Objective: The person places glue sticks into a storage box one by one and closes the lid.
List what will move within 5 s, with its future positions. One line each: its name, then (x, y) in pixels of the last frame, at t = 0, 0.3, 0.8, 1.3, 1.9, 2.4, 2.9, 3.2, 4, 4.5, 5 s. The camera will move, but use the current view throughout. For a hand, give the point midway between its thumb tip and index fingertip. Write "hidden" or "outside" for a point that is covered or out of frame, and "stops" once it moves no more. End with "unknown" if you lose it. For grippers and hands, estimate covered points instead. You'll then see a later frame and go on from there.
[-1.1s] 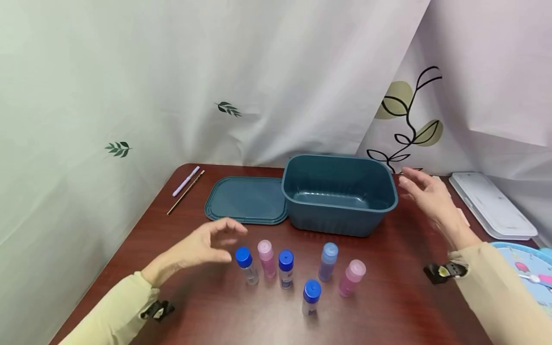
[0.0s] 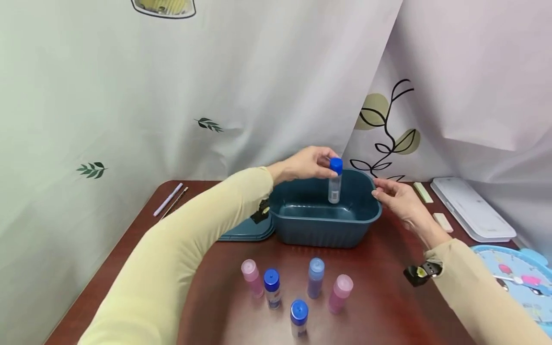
pink glue stick: (253, 277) (253, 277) (253, 277) (253, 277) (253, 277) (253, 275) (292, 180) (334, 196) (349, 212) stops

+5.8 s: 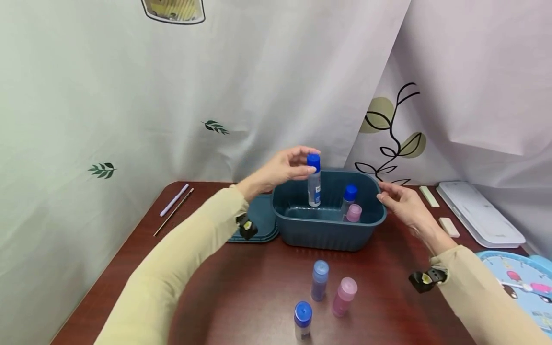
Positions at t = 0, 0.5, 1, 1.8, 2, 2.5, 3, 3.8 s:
clear glue stick with blue cap: (314, 180) (326, 199) stops
clear glue stick with blue cap: (303, 320) (303, 320) (303, 320) (303, 320) (303, 319) (293, 258) (320, 188) (332, 213)
left hand: (313, 163) (328, 188) (327, 187) (299, 308) (300, 321) (294, 245) (321, 175) (332, 216)

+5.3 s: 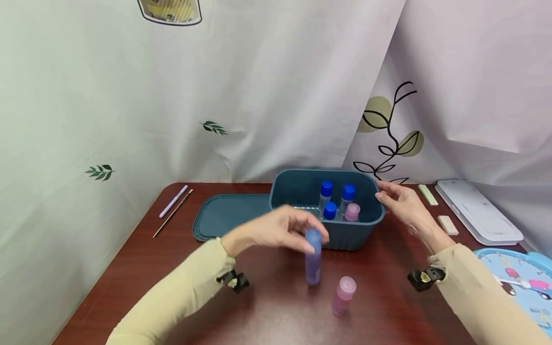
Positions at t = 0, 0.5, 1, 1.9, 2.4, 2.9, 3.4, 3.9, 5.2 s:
light blue glue stick: (313, 256) (303, 185) (303, 196) (297, 196) stops
pink glue stick: (343, 295) (343, 295) (343, 295) (343, 295) (343, 296) (326, 222) (302, 193) (304, 207) (302, 208)
left hand: (317, 245) (303, 170) (307, 186) (308, 201) (348, 303) (328, 214) (302, 184) (303, 212) (192, 204)

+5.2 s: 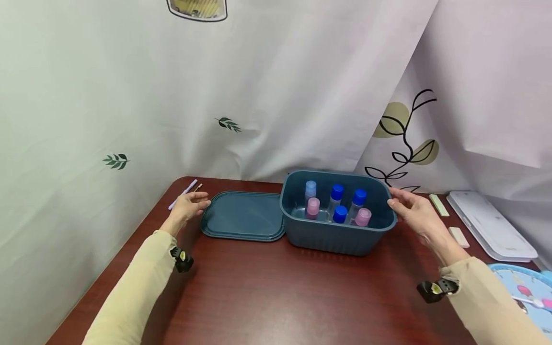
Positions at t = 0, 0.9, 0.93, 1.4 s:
dark teal box lid: (245, 215) (241, 212) (241, 212) (212, 200)
left hand: (202, 199) (193, 208) (192, 207) (154, 192)
right hand: (389, 194) (390, 195) (390, 195) (407, 186)

